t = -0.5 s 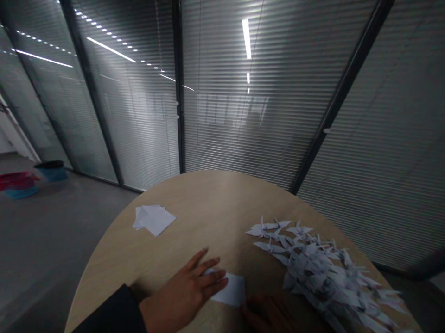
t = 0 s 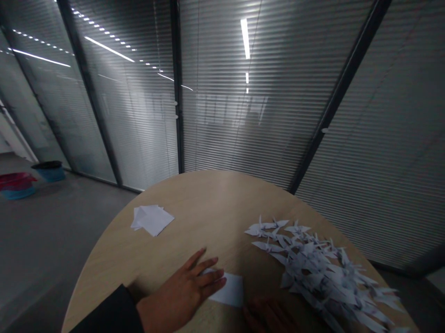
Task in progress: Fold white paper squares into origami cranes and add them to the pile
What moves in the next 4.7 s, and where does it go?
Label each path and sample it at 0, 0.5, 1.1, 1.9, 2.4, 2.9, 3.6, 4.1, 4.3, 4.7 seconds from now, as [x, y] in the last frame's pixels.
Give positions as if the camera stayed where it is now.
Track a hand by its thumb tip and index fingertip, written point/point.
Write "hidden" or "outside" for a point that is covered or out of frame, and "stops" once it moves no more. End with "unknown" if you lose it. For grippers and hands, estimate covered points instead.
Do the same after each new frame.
white paper square with printed text: [225, 288] [227, 288] [223, 274] [223, 283] [222, 278] [219, 272] [224, 264] [221, 270] [219, 277] [220, 285]
left hand: [208, 290]/[232, 282] [220, 308]/[231, 283] [220, 274]/[224, 271] [223, 262]/[225, 269] [219, 256]/[221, 258] [216, 246]/[217, 251] [218, 246]/[210, 261] [219, 251]/[216, 251] [222, 264]/[219, 266] [225, 267]/[223, 272]

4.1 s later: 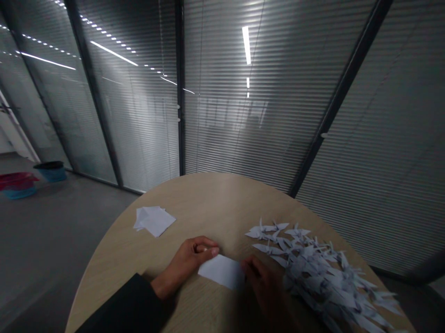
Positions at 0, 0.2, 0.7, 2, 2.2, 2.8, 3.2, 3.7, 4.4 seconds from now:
white paper square with printed text: [222, 271] [221, 278] [222, 285] [229, 261] [226, 262] [221, 262] [220, 262] [229, 263] [227, 264]
left hand: [221, 252]/[217, 253] [223, 264]/[220, 267] [226, 268]/[224, 273] [217, 262]/[220, 231] [223, 281]/[221, 231] [225, 277]/[224, 235] [225, 279]/[224, 234] [223, 270]/[222, 231] [217, 252]/[218, 230]
right hand: [243, 260]/[243, 276] [238, 266]/[236, 278] [234, 268]/[233, 281] [245, 255]/[241, 264] unknown

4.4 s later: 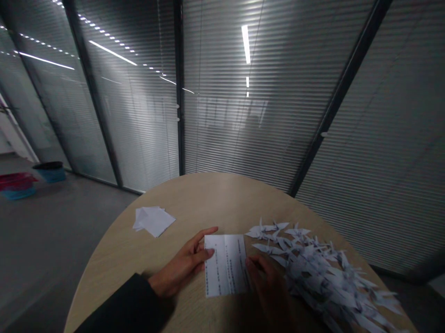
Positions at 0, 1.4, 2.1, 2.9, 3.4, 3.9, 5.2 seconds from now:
white paper square with printed text: [227, 265] [234, 287] [227, 286] [220, 289] [219, 288] [219, 287] [221, 294]
left hand: [217, 252]/[218, 230] [229, 304]/[234, 273] [225, 303]/[225, 264] [220, 306]/[222, 265] [221, 306]/[223, 265] [221, 305]/[223, 266] [222, 294]/[232, 266]
right hand: [246, 255]/[244, 268] [247, 269]/[241, 262] [242, 280]/[229, 265] [240, 295]/[224, 289] [239, 300]/[220, 294] stops

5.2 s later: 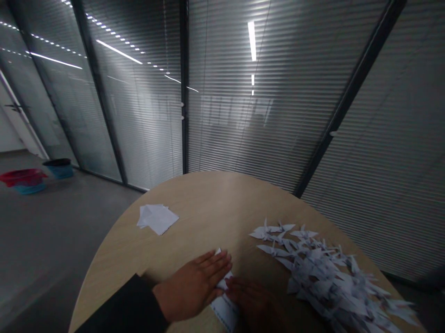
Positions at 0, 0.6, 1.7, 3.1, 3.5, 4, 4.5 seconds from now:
right hand: [243, 300]/[223, 292] [244, 303]/[224, 294] [244, 305]/[225, 295] [238, 302]/[223, 298] [244, 306]/[226, 298] [231, 311]/[226, 295] [229, 311]/[225, 293]

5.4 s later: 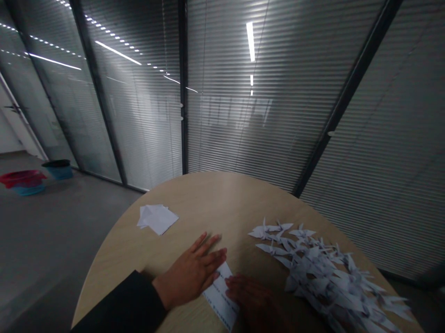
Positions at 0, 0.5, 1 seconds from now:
right hand: [239, 300]/[225, 297] [244, 304]/[226, 298] [234, 317]/[225, 299]

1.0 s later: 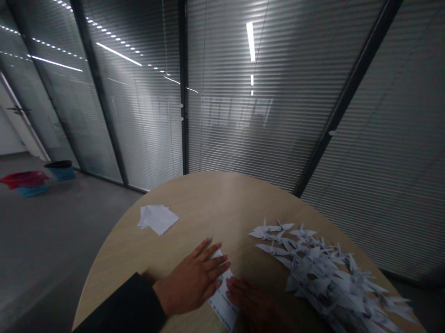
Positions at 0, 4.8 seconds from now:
white paper square with printed text: [222, 293] [223, 282]

